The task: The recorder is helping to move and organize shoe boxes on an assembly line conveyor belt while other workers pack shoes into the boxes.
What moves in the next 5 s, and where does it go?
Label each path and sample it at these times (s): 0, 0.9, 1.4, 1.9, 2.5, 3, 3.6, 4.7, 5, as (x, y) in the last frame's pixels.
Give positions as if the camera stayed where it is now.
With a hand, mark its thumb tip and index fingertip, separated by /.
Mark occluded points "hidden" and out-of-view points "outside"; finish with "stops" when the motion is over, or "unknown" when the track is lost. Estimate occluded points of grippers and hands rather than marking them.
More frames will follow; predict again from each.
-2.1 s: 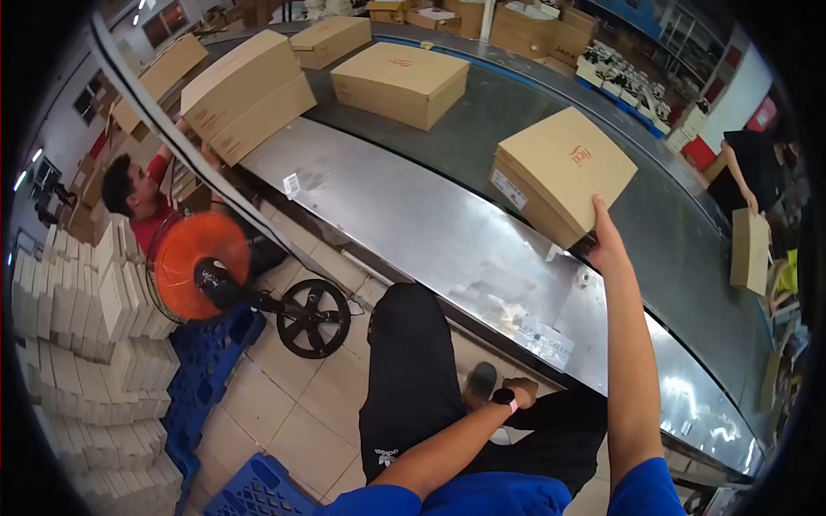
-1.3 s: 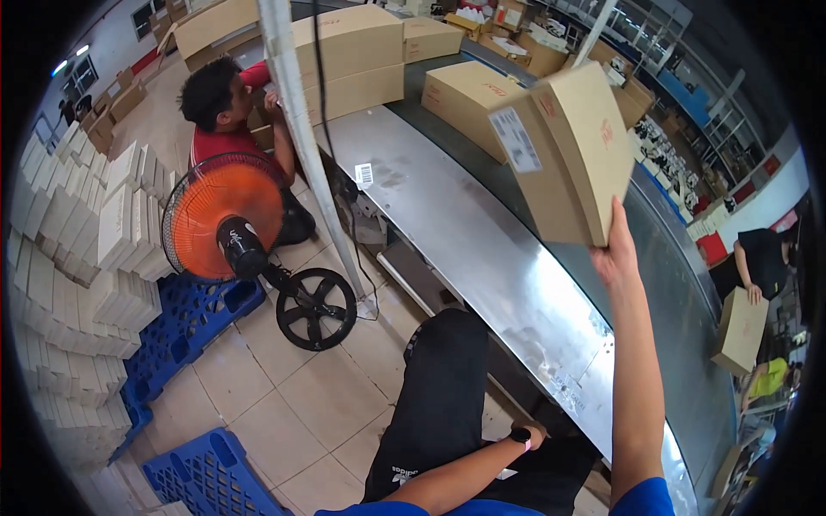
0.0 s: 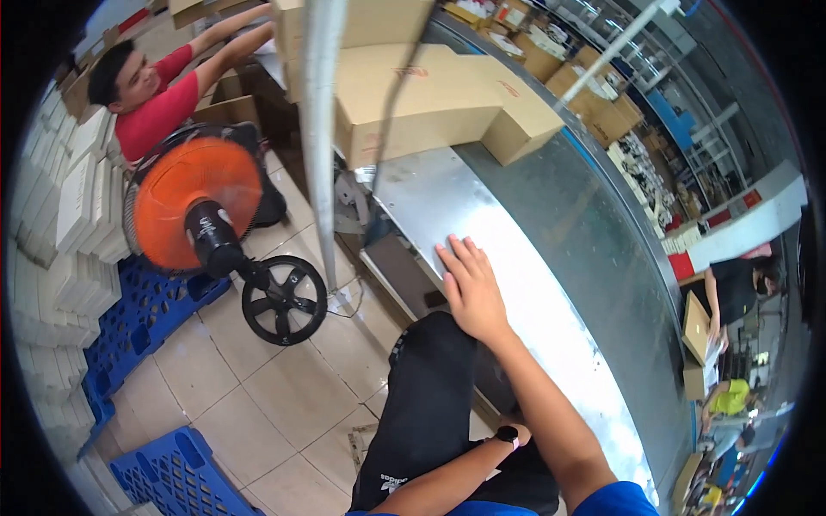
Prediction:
left hand: (537, 416)/(533, 404) (468, 432)/(463, 433) (456, 433)/(449, 430) (467, 431)/(456, 425) (462, 427)/(453, 420) (479, 438)/(469, 433) (486, 436)/(472, 428) (486, 443)/(469, 433) (488, 444)/(471, 436)
right hand: (450, 278)/(443, 251) (470, 373)/(458, 362) (486, 436)/(481, 429) (474, 426)/(466, 432) (467, 423)/(461, 431) (479, 435)/(474, 442) (491, 432)/(490, 434) (489, 435)/(483, 437) (490, 434)/(482, 437)

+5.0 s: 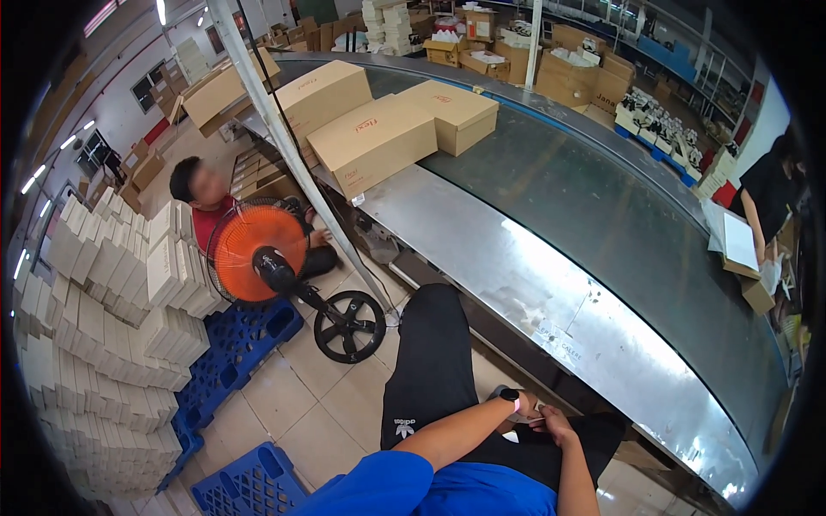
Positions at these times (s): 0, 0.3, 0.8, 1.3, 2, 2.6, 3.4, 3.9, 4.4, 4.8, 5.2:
left hand: (540, 419)/(525, 414) (540, 418)/(527, 413) (536, 420)/(525, 414) (535, 418)/(521, 414) (512, 425)/(508, 421) (520, 415)/(515, 406) (530, 417)/(525, 410) (539, 418)/(525, 411) (542, 414)/(532, 408) (537, 413)/(529, 407) (535, 415)/(526, 409)
right hand: (539, 406)/(533, 411) (538, 405)/(533, 414) (534, 407)/(529, 416) (534, 406)/(529, 415) (514, 407)/(507, 422) (521, 402)/(518, 411) (534, 410)/(527, 415) (541, 407)/(535, 413) (543, 404)/(538, 409) (536, 404)/(534, 410) (535, 406)/(533, 412)

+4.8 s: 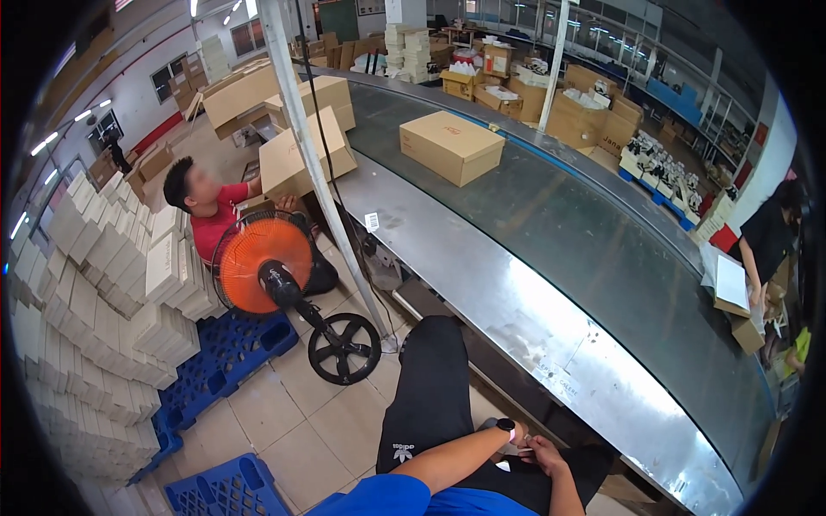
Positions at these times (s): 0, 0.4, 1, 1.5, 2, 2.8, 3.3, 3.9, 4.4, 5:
right hand: (528, 438)/(525, 444) (526, 440)/(524, 445) (527, 438)/(522, 444) (532, 436)/(525, 449) (545, 428)/(538, 446) (544, 429)/(536, 444) (539, 436)/(537, 446) (539, 435)/(539, 447) (537, 434)/(536, 450) (521, 429)/(515, 441)

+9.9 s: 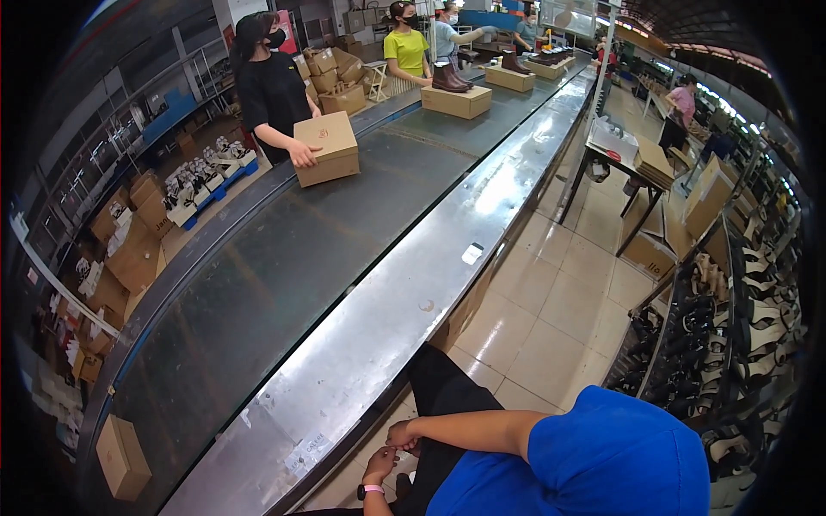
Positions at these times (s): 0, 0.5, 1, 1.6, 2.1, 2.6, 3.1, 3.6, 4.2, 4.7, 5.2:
tan cardboard shoe box with red logo: (327, 147) (327, 147) (327, 147) (327, 147) (304, 202) (297, 221) (289, 243) (286, 240) (274, 266) (277, 361) (273, 358)
left hand: (394, 446)/(396, 450) (398, 445)/(400, 449) (401, 451)/(399, 451) (405, 454)/(404, 455) (412, 451)/(411, 452) (408, 435)/(408, 434) (404, 423)/(404, 424) (401, 426)/(398, 425) (402, 424)/(402, 424) stops
right hand: (384, 445)/(400, 451) (389, 444)/(402, 449) (396, 447)/(397, 443) (353, 219)/(360, 220) (341, 189)/(355, 190) (326, 204)/(341, 204) (341, 212)/(343, 211) (299, 241)/(323, 248) (325, 251)/(328, 259) (336, 335)/(342, 336) (336, 330)/(342, 327)

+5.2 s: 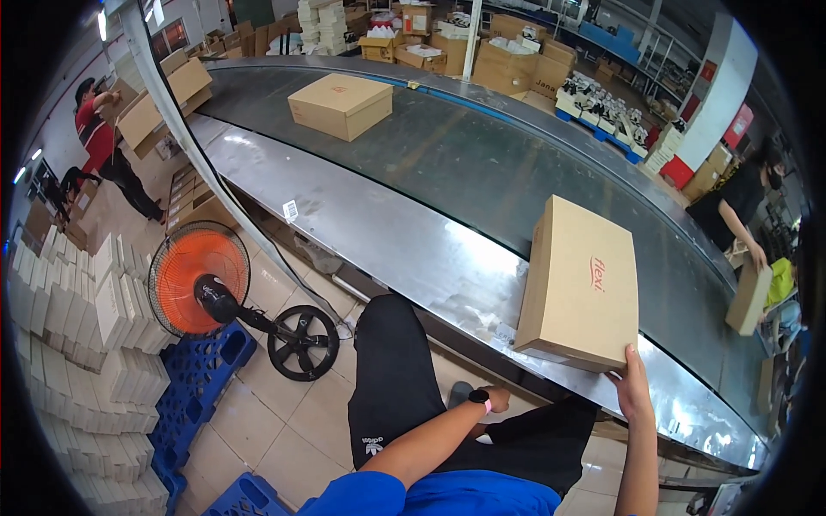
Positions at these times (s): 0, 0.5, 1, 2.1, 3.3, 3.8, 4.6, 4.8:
tan cardboard shoe box with red logo: (581, 284) (586, 281) (554, 276) (541, 391) (562, 184) (529, 129) (516, 124) (520, 124)
left hand: (505, 406)/(499, 406) (533, 369)/(530, 377) (500, 294)/(476, 290) (497, 338)/(486, 284) (421, 220)/(418, 204) (423, 226)/(420, 213) stops
right hand: (634, 345)/(620, 342) (649, 330)/(627, 333) (597, 335)/(584, 329) (605, 454)/(570, 433) (618, 227)/(597, 243) (574, 150)/(565, 165) (559, 139)/(551, 162) (564, 141)/(556, 162)

